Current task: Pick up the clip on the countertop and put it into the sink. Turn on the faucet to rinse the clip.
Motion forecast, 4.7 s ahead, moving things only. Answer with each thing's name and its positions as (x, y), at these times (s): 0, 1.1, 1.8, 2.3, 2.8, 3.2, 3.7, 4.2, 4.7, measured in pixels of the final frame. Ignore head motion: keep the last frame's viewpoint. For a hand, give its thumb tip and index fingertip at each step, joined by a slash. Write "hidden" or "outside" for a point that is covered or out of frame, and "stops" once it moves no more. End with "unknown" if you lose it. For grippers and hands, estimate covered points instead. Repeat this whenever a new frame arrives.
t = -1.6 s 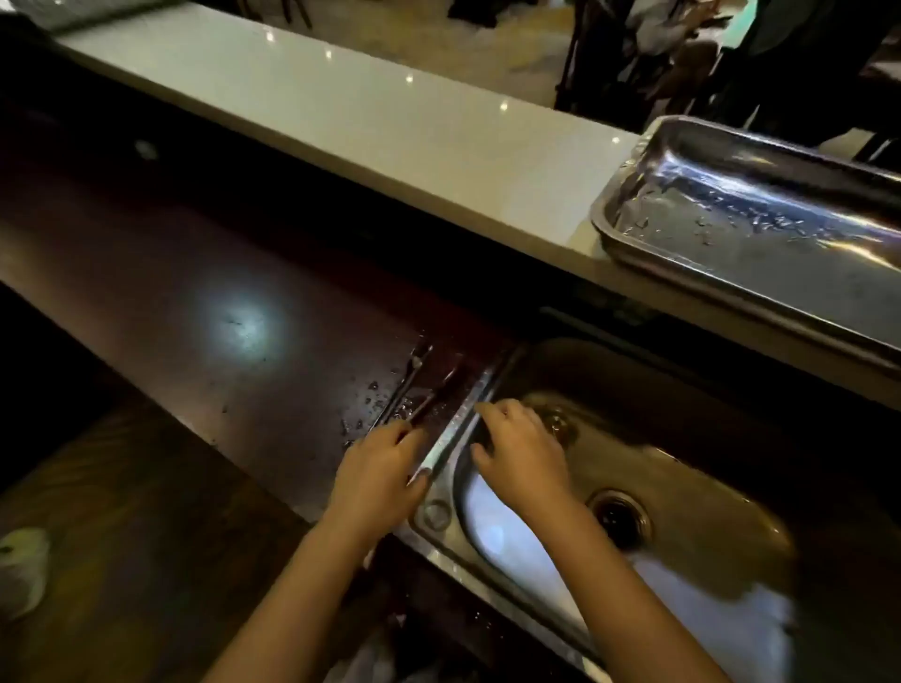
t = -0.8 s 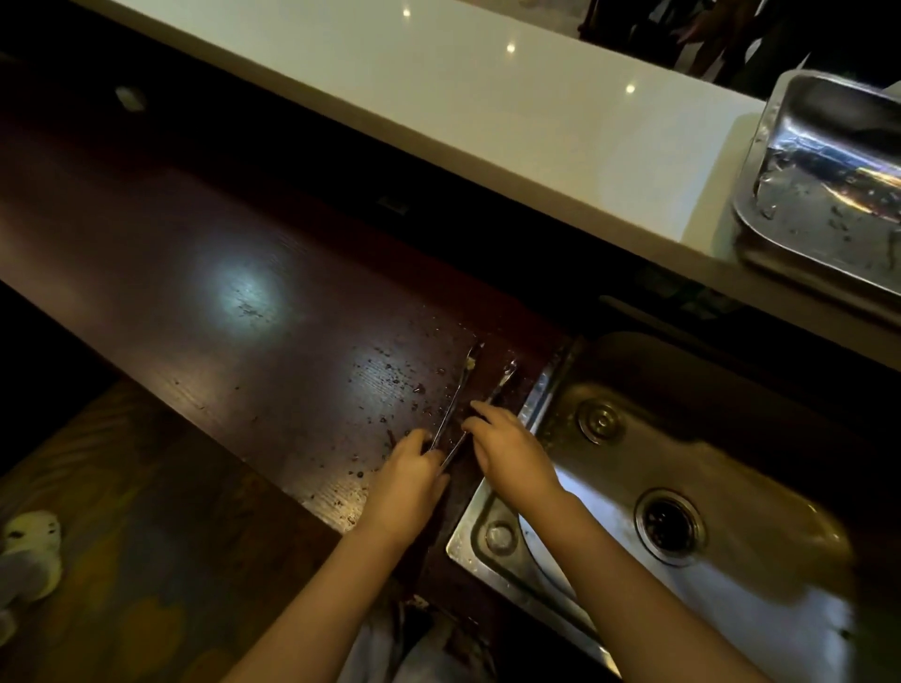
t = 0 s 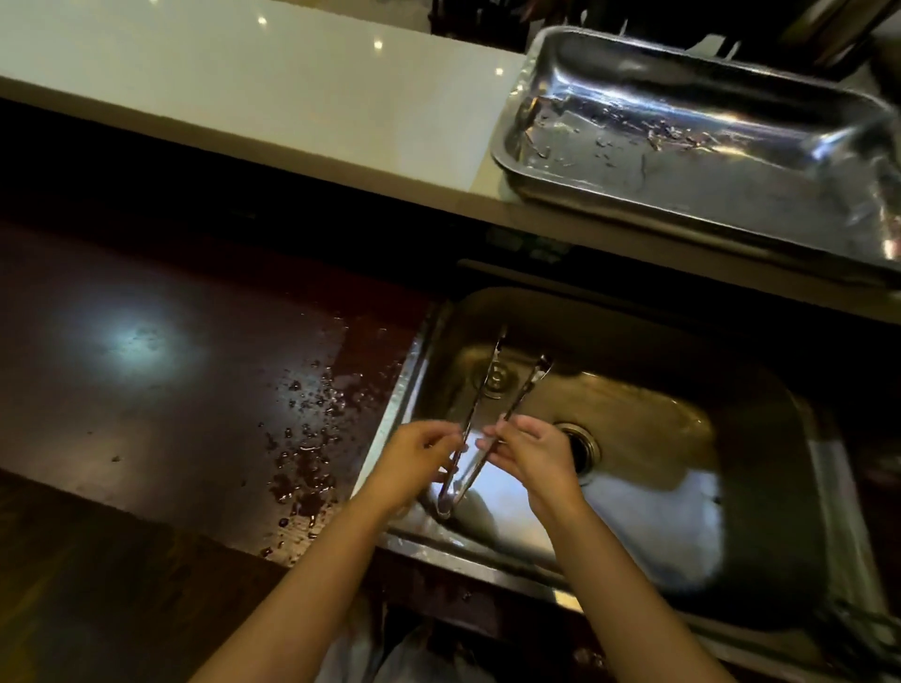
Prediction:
metal tongs (clip): (483, 427) (516, 474) stops
left hand: (456, 436)/(461, 428) (501, 496)/(502, 490) (574, 471)/(563, 456) (662, 576)/(656, 531) (664, 569)/(656, 516) (661, 568)/(655, 512) (658, 565)/(652, 513) (513, 487)/(501, 487) (501, 504)/(495, 509)
right hand: (496, 424)/(491, 421) (520, 484)/(522, 465) (591, 483)/(587, 469) (803, 581)/(827, 539) (792, 591)/(859, 547) (792, 577)/(865, 540) (711, 547)/(711, 521) (540, 493)/(544, 503) (515, 497)/(519, 501)

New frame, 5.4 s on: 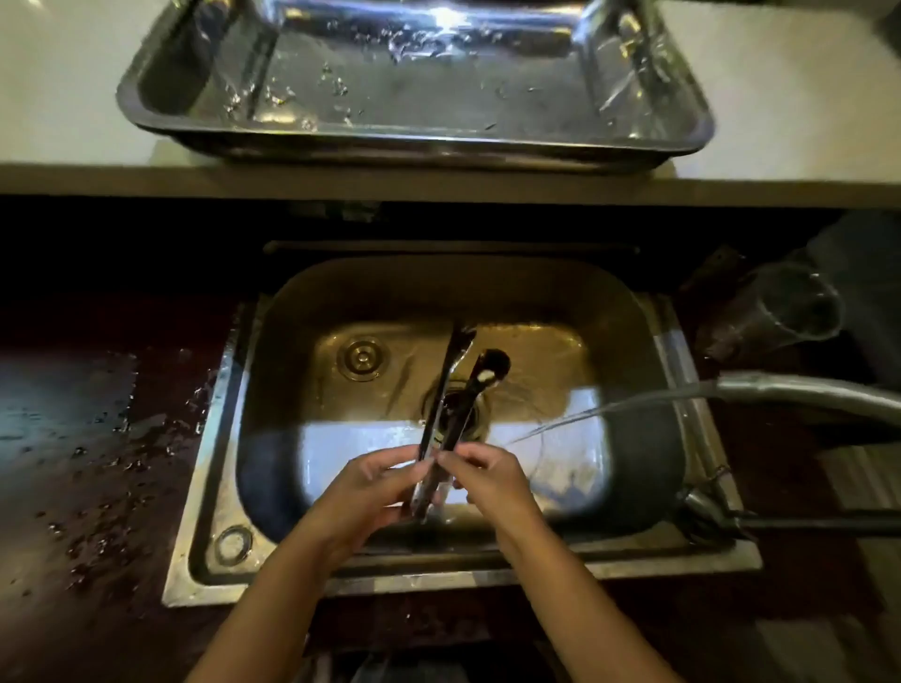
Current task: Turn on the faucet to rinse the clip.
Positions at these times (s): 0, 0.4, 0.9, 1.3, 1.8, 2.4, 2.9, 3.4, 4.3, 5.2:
metal tongs (clip): (450, 420) (510, 417) (559, 423) (563, 426) (584, 399) (570, 427) (562, 439) (569, 441) (575, 421) (553, 432)
left hand: (432, 463)/(448, 453) (477, 467)/(484, 477) (507, 465)/(519, 478) (509, 464)/(523, 483) (542, 442)/(546, 450) (547, 462)/(570, 470) (535, 483)/(541, 501) (516, 480)/(522, 497) (539, 461)/(549, 477) (551, 479)/(557, 486)
right hand: (438, 453)/(433, 459) (550, 437)/(568, 404) (602, 426)/(589, 378) (603, 424)/(587, 378) (600, 458)/(561, 405) (578, 429)/(573, 433) (573, 448)/(557, 424) (628, 418)/(621, 376) (606, 468)/(565, 416) (571, 414)/(576, 409)

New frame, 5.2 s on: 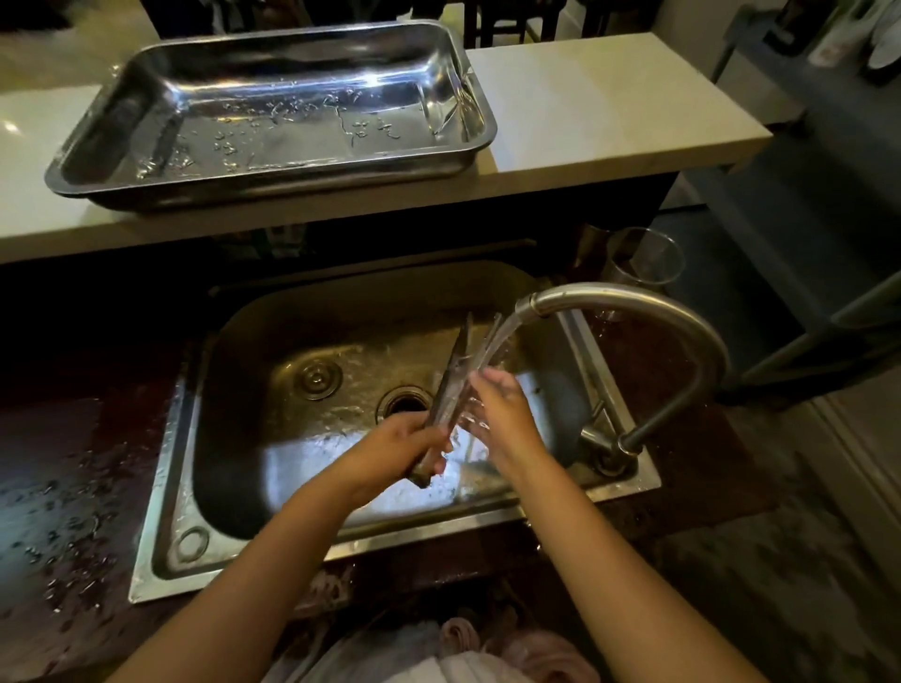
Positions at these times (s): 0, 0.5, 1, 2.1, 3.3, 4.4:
metal tongs (clip): (453, 394) (450, 410) (451, 422) (461, 417) (452, 436) (498, 373)
left hand: (449, 430)/(455, 435) (447, 431)/(456, 433) (437, 449)/(454, 453) (437, 439)/(440, 414) (443, 455)/(457, 459) (464, 415)/(476, 426)
right hand: (466, 377)/(471, 372) (451, 378)/(472, 360) (493, 332)/(495, 361) (488, 361)/(493, 358) (477, 354)/(484, 350) (517, 323)/(513, 318)

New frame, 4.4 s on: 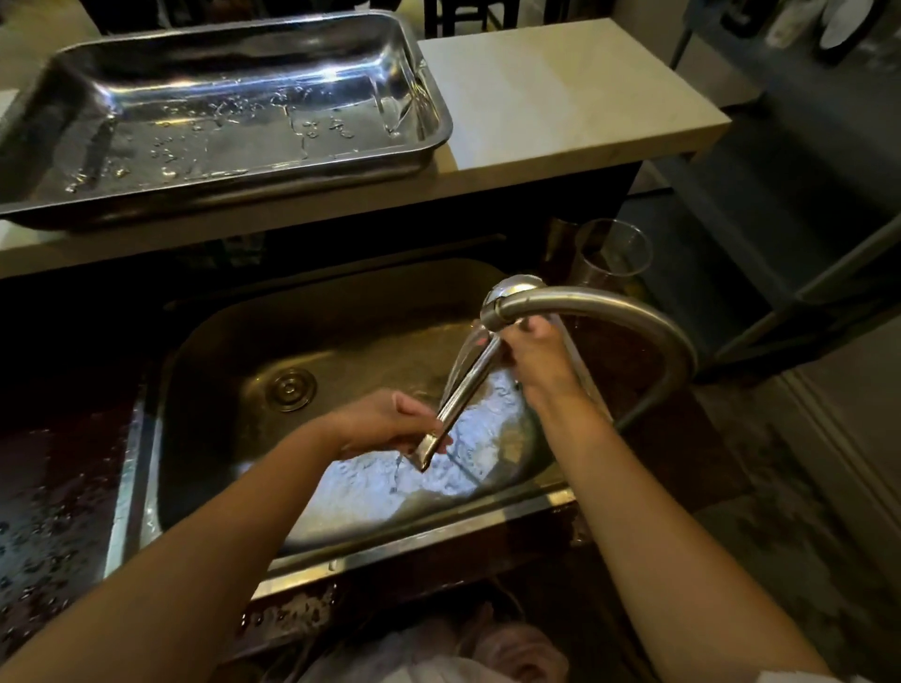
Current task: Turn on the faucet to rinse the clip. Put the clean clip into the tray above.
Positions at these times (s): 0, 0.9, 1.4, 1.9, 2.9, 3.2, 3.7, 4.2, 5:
metal tongs (clip): (472, 377) (447, 386) (436, 404) (455, 379) (460, 377) (451, 394) (441, 413) (418, 411) (354, 459)
left hand: (439, 423)/(452, 434) (393, 435)/(391, 417) (411, 394)/(423, 403) (445, 407)/(455, 413) (432, 436)/(447, 434) (425, 455)/(441, 458) (421, 468)/(439, 471) (400, 464)/(421, 468) (344, 443)/(348, 455)
right hand: (488, 325)/(484, 319) (478, 321)/(487, 347) (471, 356)/(472, 340) (500, 333)/(496, 321) (499, 337)/(504, 333) (526, 408)/(520, 386) (515, 439)/(527, 392) (501, 429)/(509, 396) (358, 438)/(362, 447)

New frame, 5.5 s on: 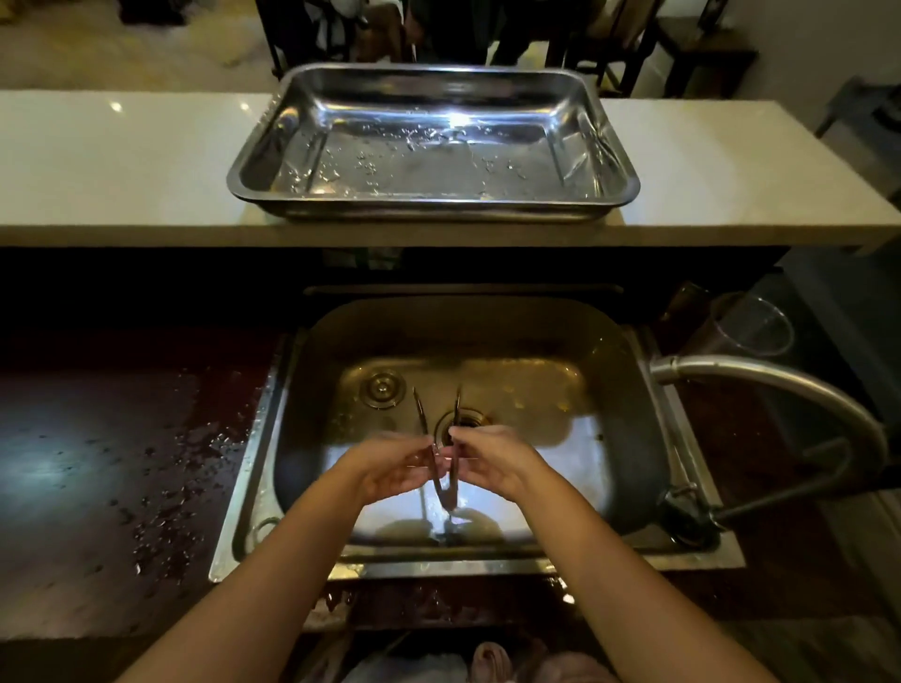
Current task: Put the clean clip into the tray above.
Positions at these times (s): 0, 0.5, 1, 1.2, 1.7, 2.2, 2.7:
metal tongs (clip): (442, 451) (433, 343) (405, 2) outside (432, 140) (439, 165) (437, 151)
left hand: (433, 440)/(439, 450) (411, 380)/(414, 344) (388, 12)/outside outside (417, 136)/(417, 129) (427, 156)/(421, 146) (420, 126)/(412, 127)
right hand: (446, 434)/(447, 439) (436, 374)/(435, 330) outside outside (441, 128)/(446, 125) (448, 154)/(455, 157) (460, 123)/(465, 139)

